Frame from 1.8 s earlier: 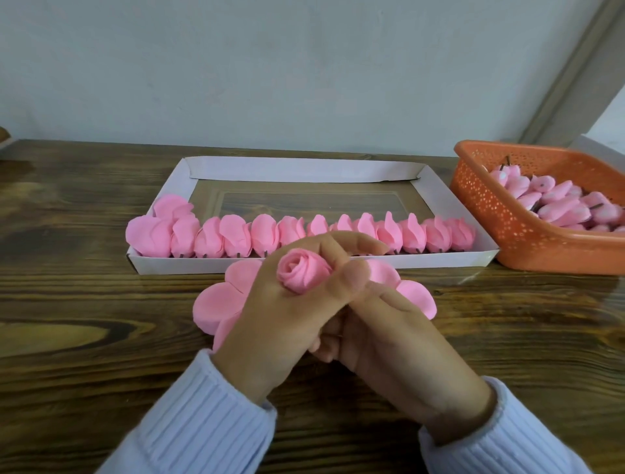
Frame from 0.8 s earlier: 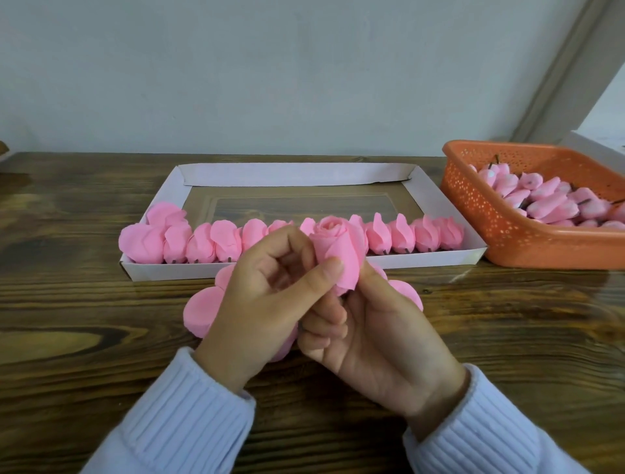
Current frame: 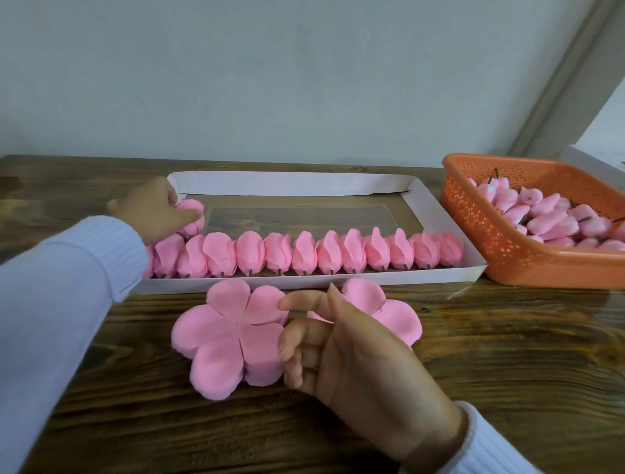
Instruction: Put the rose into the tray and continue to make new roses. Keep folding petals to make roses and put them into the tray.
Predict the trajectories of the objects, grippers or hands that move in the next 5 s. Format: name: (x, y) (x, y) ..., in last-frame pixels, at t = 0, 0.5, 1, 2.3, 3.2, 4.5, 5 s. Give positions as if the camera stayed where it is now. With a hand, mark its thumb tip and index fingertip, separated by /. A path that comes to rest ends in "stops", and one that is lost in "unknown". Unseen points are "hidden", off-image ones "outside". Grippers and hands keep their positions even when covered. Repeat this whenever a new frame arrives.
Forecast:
left hand: (197, 210)/(178, 210) (188, 208)/(192, 208) (194, 221)/(181, 228) (174, 107)/(174, 136) (324, 302)/(330, 298) (327, 315)/(331, 280) (324, 308)/(327, 296)
right hand: (323, 288)/(278, 309) (317, 292)/(277, 309) (314, 299)/(278, 313) (328, 293)/(285, 298) (508, 180)/(504, 181) (514, 238)/(503, 237) (530, 159)/(550, 143)

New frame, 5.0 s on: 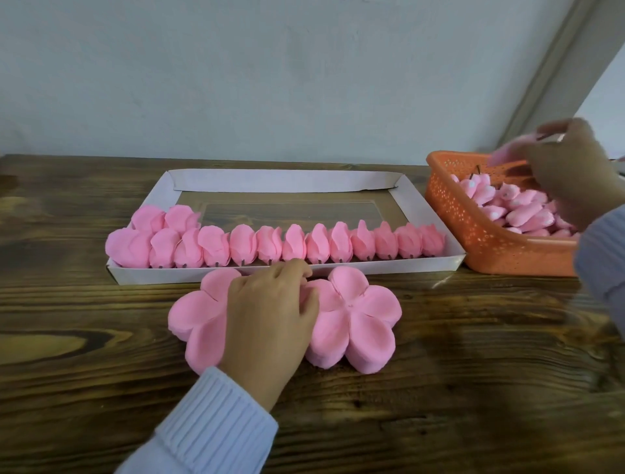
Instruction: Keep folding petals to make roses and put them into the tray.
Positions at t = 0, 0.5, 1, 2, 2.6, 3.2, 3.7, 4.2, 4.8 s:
pink rose bud with stem: (514, 150) (378, 237) (380, 246) (403, 241) (369, 267) (368, 266) (406, 243) (359, 273) (345, 275)
pink five-petal foam sheet: (350, 307) (350, 307) (348, 308) (328, 286) (336, 286) (354, 308) (338, 302) (311, 277) (334, 302)
left hand: (311, 293)/(313, 282) (314, 295)/(323, 284) (310, 297)/(319, 281) (290, 259)/(322, 263) (314, 254)/(320, 246) (346, 292)/(363, 286) (329, 286)/(346, 282) (287, 266)/(310, 255) (342, 271)/(365, 268)
right hand: (502, 154)/(520, 139) (379, 235)/(385, 230) (382, 242)/(387, 235) (408, 239)/(395, 229) (373, 257)/(351, 251) (371, 262)/(357, 256) (407, 240)/(395, 223) (344, 285)/(348, 259) (336, 295)/(342, 262)

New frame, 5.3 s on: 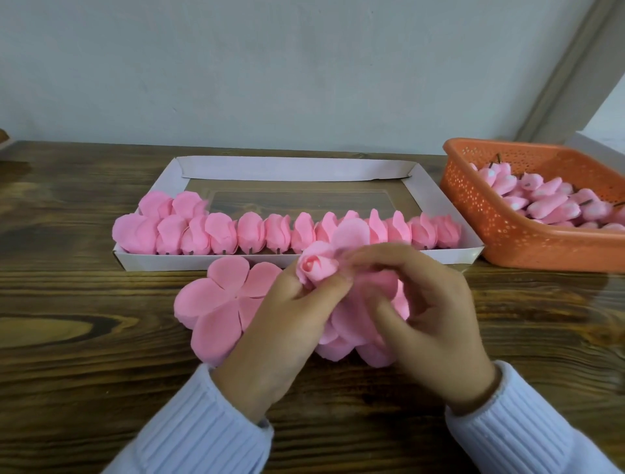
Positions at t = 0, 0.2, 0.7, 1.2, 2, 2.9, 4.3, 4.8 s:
pink rose bud with stem: (317, 267) (329, 272) (330, 271) (347, 287) (324, 271) (326, 290) (301, 267) (316, 273)
pink five-petal foam sheet: (353, 281) (360, 288) (367, 292) (373, 289) (348, 288) (349, 306) (337, 290) (349, 290)
left hand: (354, 270)/(371, 284) (376, 286)/(384, 288) (369, 275)/(386, 267) (387, 301)/(406, 274) (361, 272)/(391, 267) (388, 300)/(405, 249) (338, 251)/(366, 256) (354, 258)/(379, 259)
right hand: (369, 278)/(351, 253) (382, 253)/(384, 214) (373, 257)/(386, 247) (367, 267)/(372, 261) (362, 271)/(352, 248) (341, 304)/(335, 247) (357, 276)/(359, 267) (377, 260)/(388, 246)

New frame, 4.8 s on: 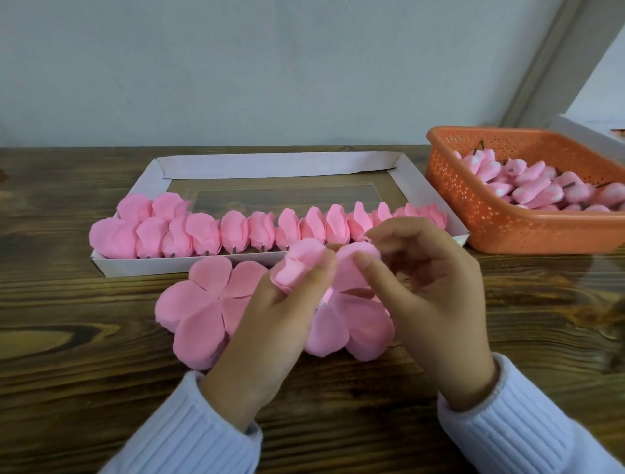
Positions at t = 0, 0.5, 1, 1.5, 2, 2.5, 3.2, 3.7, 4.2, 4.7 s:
pink rose bud with stem: (296, 270) (305, 282) (301, 266) (312, 266) (298, 271) (271, 259) (300, 270) (320, 285) (320, 286) (286, 264)
pink five-petal foam sheet: (330, 285) (338, 293) (314, 278) (322, 283) (317, 291) (311, 278) (328, 281) (344, 286) (337, 283) (304, 278)
left hand: (333, 253)/(360, 252) (349, 268)/(379, 292) (347, 270)/(367, 261) (363, 279)/(372, 263) (332, 263)/(357, 263) (300, 242)/(326, 223) (343, 261)/(354, 238) (373, 287)/(384, 284) (373, 280)/(385, 289) (296, 232)/(330, 268)
right hand: (356, 253)/(366, 239) (363, 251)/(371, 232) (313, 291)/(323, 244) (319, 287)/(313, 260) (317, 294)/(318, 245) (321, 275)/(328, 265) (361, 253)/(361, 258) (340, 265)/(348, 258) (348, 261)/(356, 258) (314, 289)/(326, 260)

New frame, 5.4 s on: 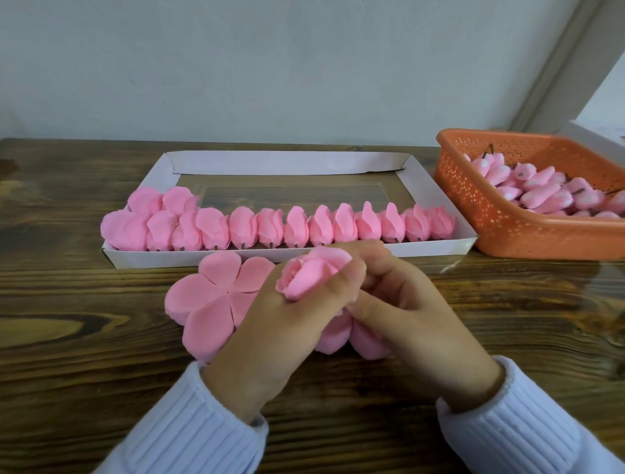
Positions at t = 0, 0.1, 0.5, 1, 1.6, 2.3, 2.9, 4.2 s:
pink rose bud with stem: (309, 276) (303, 271) (290, 259) (330, 283) (285, 261) (291, 272) (291, 273) (306, 288)
pink five-petal foam sheet: (321, 274) (314, 270) (318, 261) (343, 277) (290, 256) (300, 278) (293, 273) (309, 289)
left hand: (361, 270)/(382, 258) (351, 259)/(376, 251) (334, 244)/(352, 233) (385, 289)/(389, 279) (352, 265)/(344, 270) (288, 223)/(308, 271) (352, 265)/(359, 289) (374, 269)/(376, 312)
right hand: (335, 290)/(315, 264) (336, 281)/(314, 259) (355, 261)/(370, 242) (371, 254)/(391, 226) (350, 271)/(337, 264) (308, 306)/(310, 261) (315, 295)/(299, 276) (329, 283)/(296, 316)

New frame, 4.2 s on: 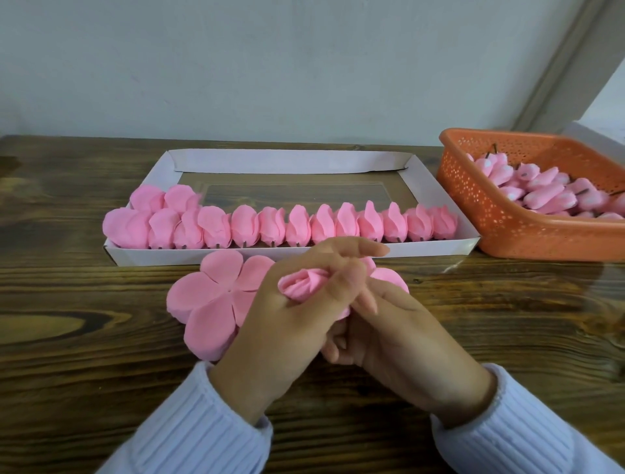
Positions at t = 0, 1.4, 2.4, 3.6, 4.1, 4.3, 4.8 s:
pink rose bud with stem: (309, 287) (173, 279) (179, 277) (192, 239) (295, 234) (305, 253) (262, 230)
pink five-petal foam sheet: (311, 288) (173, 280) (179, 279) (190, 243) (293, 238) (303, 256) (263, 233)
pink five-petal foam sheet: (228, 291) (228, 291) (229, 291) (253, 246) (372, 245) (369, 259) (372, 263)
left hand: (378, 269)/(379, 311) (198, 290)/(178, 297) (189, 276)/(192, 269) (226, 225)/(223, 218) (335, 228)/(334, 232) (341, 247)/(348, 245) (329, 221)/(307, 200)
right hand: (332, 282)/(298, 314) (338, 281)/(306, 285) (334, 287)/(308, 288) (371, 249)/(339, 245) (442, 202)/(348, 206) (356, 261)/(356, 255) (377, 249)/(368, 263)

